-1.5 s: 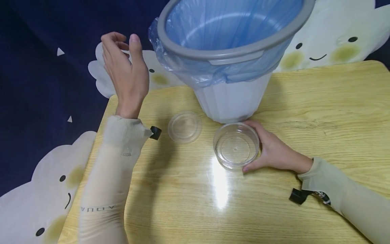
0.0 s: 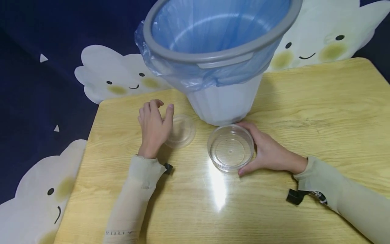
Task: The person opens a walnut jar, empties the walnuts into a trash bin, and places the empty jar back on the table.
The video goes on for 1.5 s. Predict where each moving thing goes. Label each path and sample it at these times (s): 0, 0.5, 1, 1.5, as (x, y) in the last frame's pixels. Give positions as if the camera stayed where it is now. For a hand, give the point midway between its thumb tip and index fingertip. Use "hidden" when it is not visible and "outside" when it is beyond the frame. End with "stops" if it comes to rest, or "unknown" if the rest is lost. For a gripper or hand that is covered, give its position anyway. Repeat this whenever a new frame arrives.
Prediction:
left hand: (169, 105) (180, 112) (191, 122) (193, 130)

